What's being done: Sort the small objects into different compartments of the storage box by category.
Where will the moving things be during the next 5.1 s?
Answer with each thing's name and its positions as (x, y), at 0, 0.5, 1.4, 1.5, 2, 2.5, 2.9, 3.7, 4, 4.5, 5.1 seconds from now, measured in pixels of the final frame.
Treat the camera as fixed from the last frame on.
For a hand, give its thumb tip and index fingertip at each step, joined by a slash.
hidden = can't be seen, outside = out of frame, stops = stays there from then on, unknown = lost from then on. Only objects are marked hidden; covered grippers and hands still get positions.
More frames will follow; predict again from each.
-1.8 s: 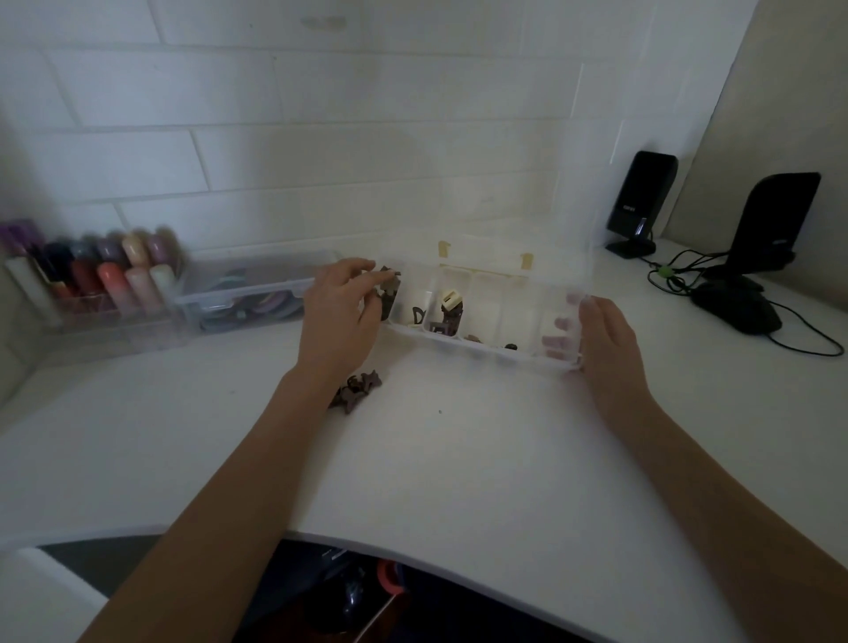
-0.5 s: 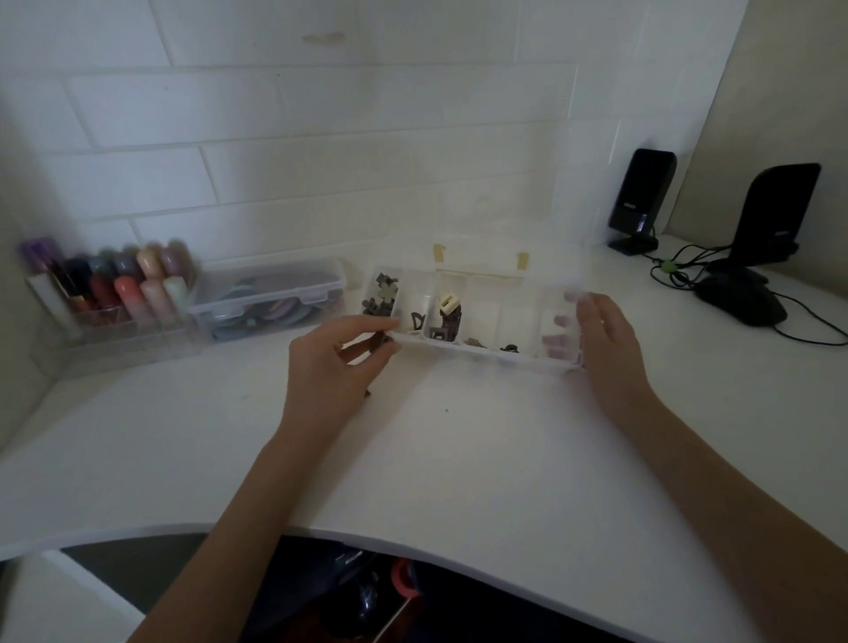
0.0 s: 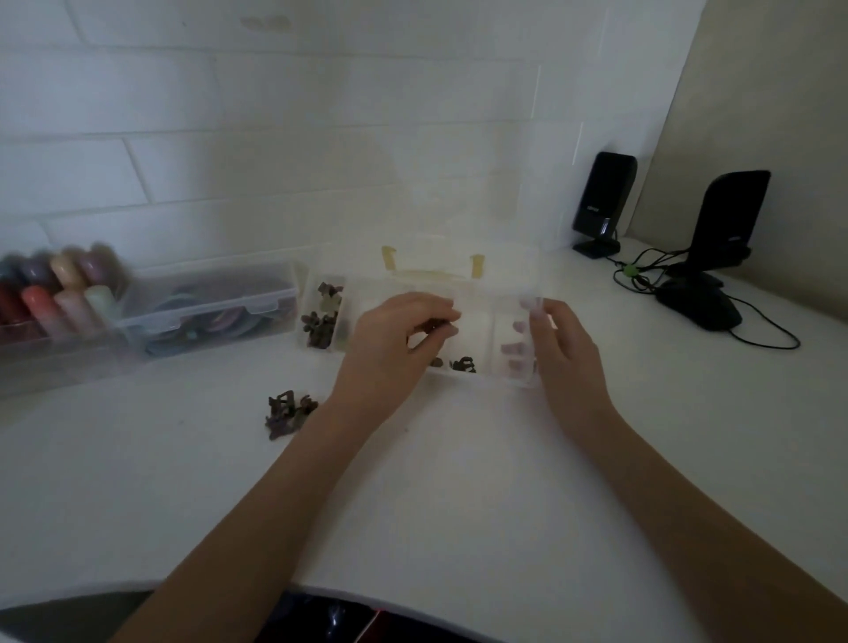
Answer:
clear compartment storage box with yellow handle: (427, 322) (416, 325) (423, 330) (417, 330) (415, 332) (415, 332) (414, 331) (412, 332) (413, 333) (413, 333) (405, 326)
small dark hair claw clip: (281, 403) (281, 403) (281, 403) (281, 403) (281, 403) (283, 403) (273, 369) hidden hidden hidden hidden
small brown hair claw clip: (306, 406) (306, 406) (306, 406) (306, 406) (306, 406) (306, 406) (306, 406) (306, 406) (298, 406) (317, 397) (493, 374)
left hand: (446, 327)/(453, 311) (439, 323)/(431, 321) (334, 287)/(360, 311) (302, 314)/(320, 322) (264, 394)/(282, 377) (274, 408)/(284, 392) (280, 381)/(277, 364) (293, 396)/(306, 378) (314, 404)/(317, 382) (326, 403)/(330, 385) (479, 349)/(478, 347)
right hand: (533, 302)/(516, 305) (518, 312)/(506, 311) stops

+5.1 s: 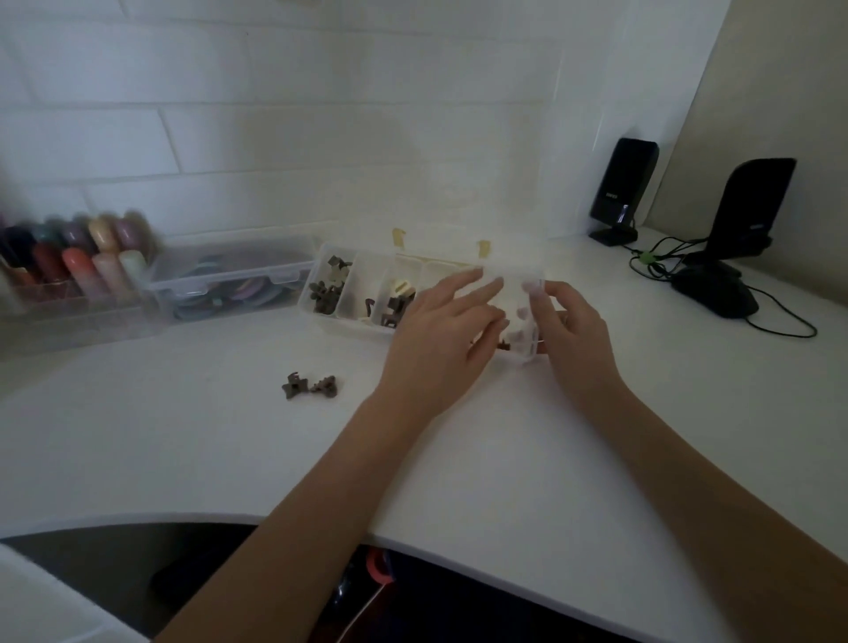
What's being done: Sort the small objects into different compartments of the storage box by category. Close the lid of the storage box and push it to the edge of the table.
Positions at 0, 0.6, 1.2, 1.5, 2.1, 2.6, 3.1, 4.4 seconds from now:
clear compartment storage box with yellow handle: (423, 297) (427, 306) (427, 306) (427, 305) (424, 300) (428, 307) (428, 306) (430, 344)
small brown hair claw clip: (294, 386) (294, 386) (297, 382) (303, 350) (511, 342) (511, 342) (511, 342) hidden
small brown hair claw clip: (325, 386) (325, 386) (325, 386) (325, 386) (325, 386) (340, 377) (356, 367) hidden
left hand: (495, 319)/(494, 319) (279, 388)/(291, 354) (295, 383)/(304, 370) (313, 354)/(307, 350) (502, 323)/(497, 330) (330, 378)/(338, 387) (346, 353)/(363, 346) (311, 267)/(335, 284)
right hand: (535, 284)/(522, 292) (534, 286)/(523, 292) (533, 287)/(522, 292) (534, 285)/(521, 292) (532, 284)/(520, 291) (533, 285)/(521, 294) (534, 285)/(522, 292) (539, 313)/(518, 330)

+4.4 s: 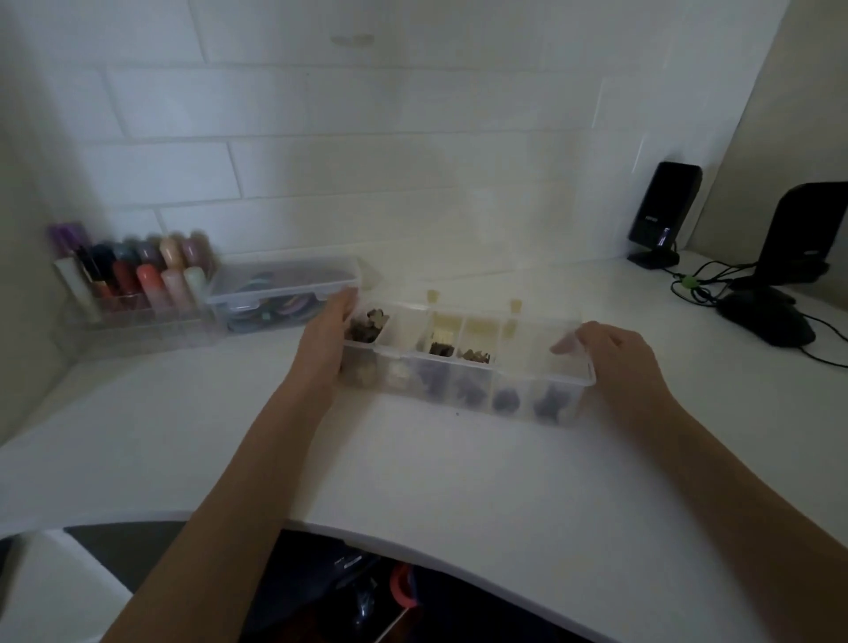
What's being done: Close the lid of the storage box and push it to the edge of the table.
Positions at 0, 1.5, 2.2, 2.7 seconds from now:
clear compartment storage box with yellow handle: (466, 363) (495, 357) (494, 355) (502, 332)
left hand: (356, 286)/(376, 302) (431, 345)/(412, 315) (433, 364)/(405, 313) (456, 336)/(426, 301)
right hand: (577, 335)/(555, 352) (609, 291)/(573, 317) (545, 371)/(580, 315) (561, 322)/(583, 290)

